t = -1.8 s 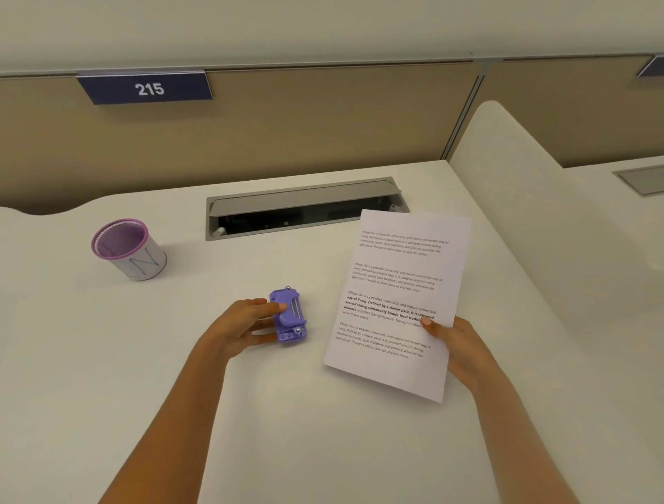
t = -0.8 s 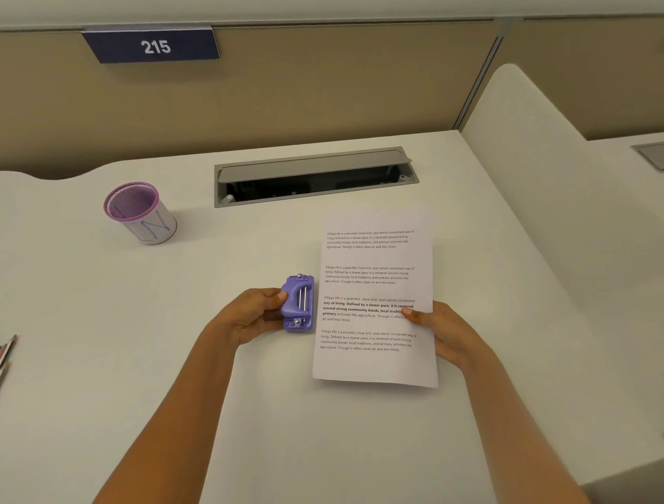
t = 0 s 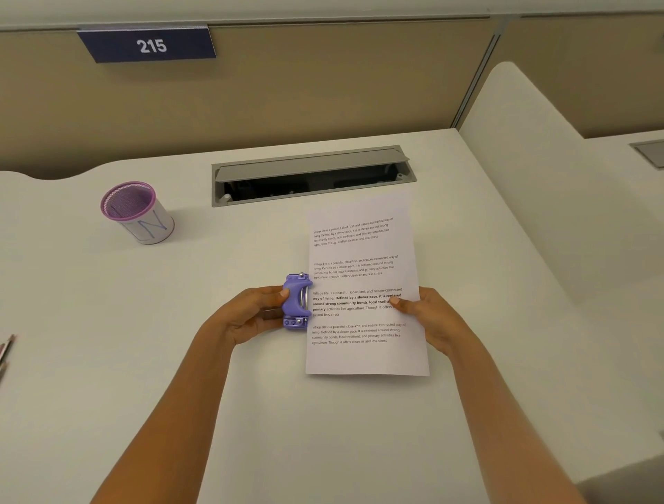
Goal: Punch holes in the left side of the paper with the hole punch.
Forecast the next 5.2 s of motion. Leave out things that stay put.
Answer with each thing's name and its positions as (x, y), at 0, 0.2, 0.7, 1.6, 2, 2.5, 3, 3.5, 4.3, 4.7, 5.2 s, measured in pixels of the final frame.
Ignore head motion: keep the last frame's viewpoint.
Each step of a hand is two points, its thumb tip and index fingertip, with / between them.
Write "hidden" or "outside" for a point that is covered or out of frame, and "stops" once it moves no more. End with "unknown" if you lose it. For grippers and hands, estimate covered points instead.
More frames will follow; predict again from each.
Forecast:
purple hole punch: (297, 301) (298, 301) (300, 298) (302, 292) (302, 297) (307, 299) (311, 301) (310, 301) (301, 297) stops
printed sheet of paper: (363, 288) (360, 287) (356, 288) (355, 290) (355, 291) (357, 292) (355, 294) (353, 296) (357, 299) (361, 300) (394, 287)
left hand: (289, 293)/(297, 295) (290, 293)/(298, 294) (294, 291)/(300, 294) (299, 282)/(294, 290) (298, 285)/(291, 294) (303, 254)/(286, 247) (303, 258)/(284, 246) (299, 260)/(279, 246) (283, 270)/(273, 275) (294, 281)/(290, 296) (294, 283)/(290, 298)
right hand: (389, 301)/(382, 293) (386, 302)/(379, 294) (381, 303)/(375, 295) (379, 304)/(372, 297) (378, 304)/(372, 298) (379, 304)/(373, 299) (376, 305)/(372, 300) (375, 280)/(373, 276) (381, 296)/(376, 285) (382, 297)/(376, 286) (421, 289)/(417, 278)

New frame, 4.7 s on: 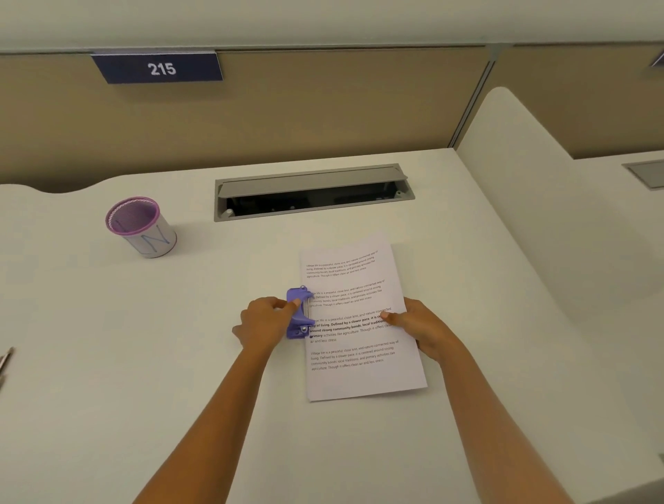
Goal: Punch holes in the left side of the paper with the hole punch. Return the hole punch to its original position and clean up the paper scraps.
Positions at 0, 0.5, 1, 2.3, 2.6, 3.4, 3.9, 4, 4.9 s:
purple hole punch: (299, 313) (302, 313) (301, 313) (302, 312) (301, 306) (302, 302) (276, 274) (278, 276) (291, 298)
printed sheet of paper: (359, 317) (391, 303) (435, 285) stops
left hand: (293, 297)/(288, 312) (293, 299)/(289, 313) (290, 296)/(287, 306) (300, 302)/(293, 313) (300, 303)/(296, 304) (288, 314)/(289, 304) (264, 276)/(274, 281) (266, 277)/(274, 282) (282, 314)/(280, 299)
right hand: (380, 314)/(374, 303) (419, 306)/(414, 295) (460, 288)/(455, 280) (457, 275)/(469, 266) (352, 291)/(346, 275) (310, 313)/(303, 289) (312, 267)/(302, 260) (311, 268)/(300, 263) (308, 300)/(301, 281)

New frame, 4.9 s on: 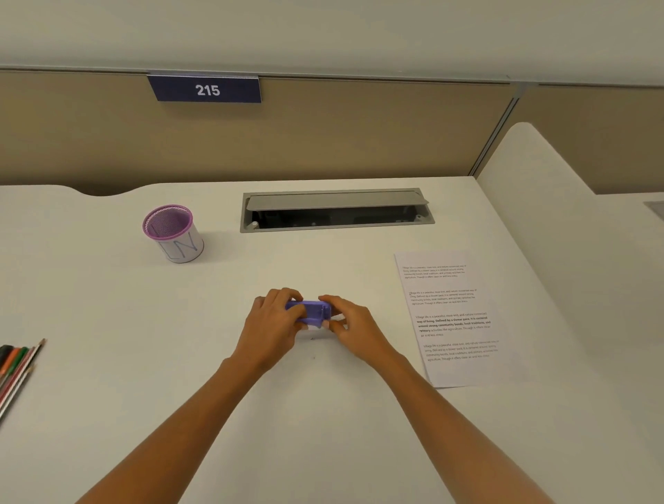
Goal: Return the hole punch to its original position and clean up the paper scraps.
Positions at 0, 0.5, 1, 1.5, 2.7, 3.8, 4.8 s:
purple hole punch: (312, 312) (328, 253) (331, 250) (332, 246) (330, 234) stops
left hand: (302, 327)/(301, 312) (309, 241)/(301, 234) (313, 242)/(307, 244) (313, 241)/(310, 242) (302, 313)/(308, 306) (299, 338)/(304, 340) (302, 333)/(308, 335)
right hand: (328, 315)/(322, 296) (350, 248)/(344, 243) (349, 240)/(354, 246) (351, 233)/(359, 240) (334, 298)/(329, 296) (340, 319)/(334, 318) (341, 344)/(336, 343)

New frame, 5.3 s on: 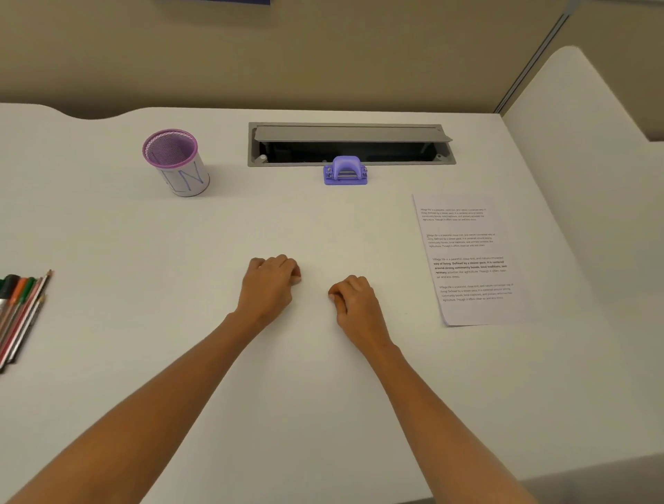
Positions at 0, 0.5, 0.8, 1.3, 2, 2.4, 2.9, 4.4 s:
left hand: (286, 273)/(291, 277) (276, 284)/(278, 288) (276, 290)/(278, 294) (249, 274)/(253, 277) (138, 131)/(143, 132) (143, 128)/(156, 130) (150, 158)/(149, 157) (327, 300)/(329, 296)
right hand: (339, 295)/(334, 296) (347, 310)/(336, 308) (339, 300)/(334, 295) (349, 262)/(345, 264) (168, 129)/(170, 129) (174, 140)/(178, 131) (176, 171)/(180, 168) (416, 314)/(412, 316)

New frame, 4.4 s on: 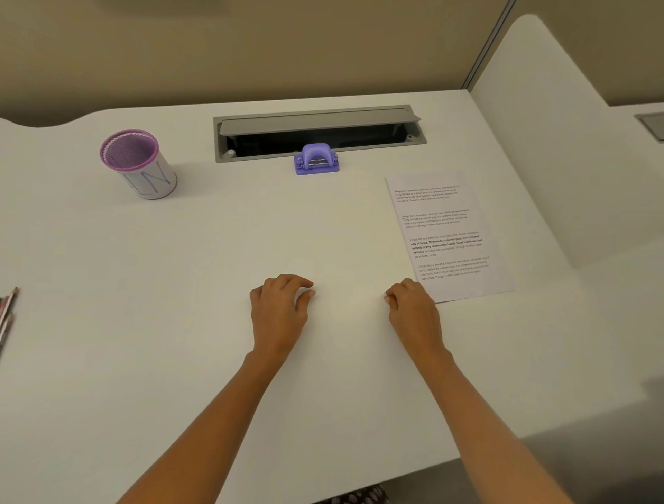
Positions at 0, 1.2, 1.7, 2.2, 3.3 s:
left hand: (306, 290)/(308, 286) (267, 277)/(270, 273) (161, 232)/(162, 226) (135, 242)/(139, 238) (153, 247)/(155, 237)
right hand: (396, 295)/(392, 297) (369, 247)/(371, 249) (145, 171)/(145, 175) (140, 136)/(138, 136) (116, 154)/(121, 136)

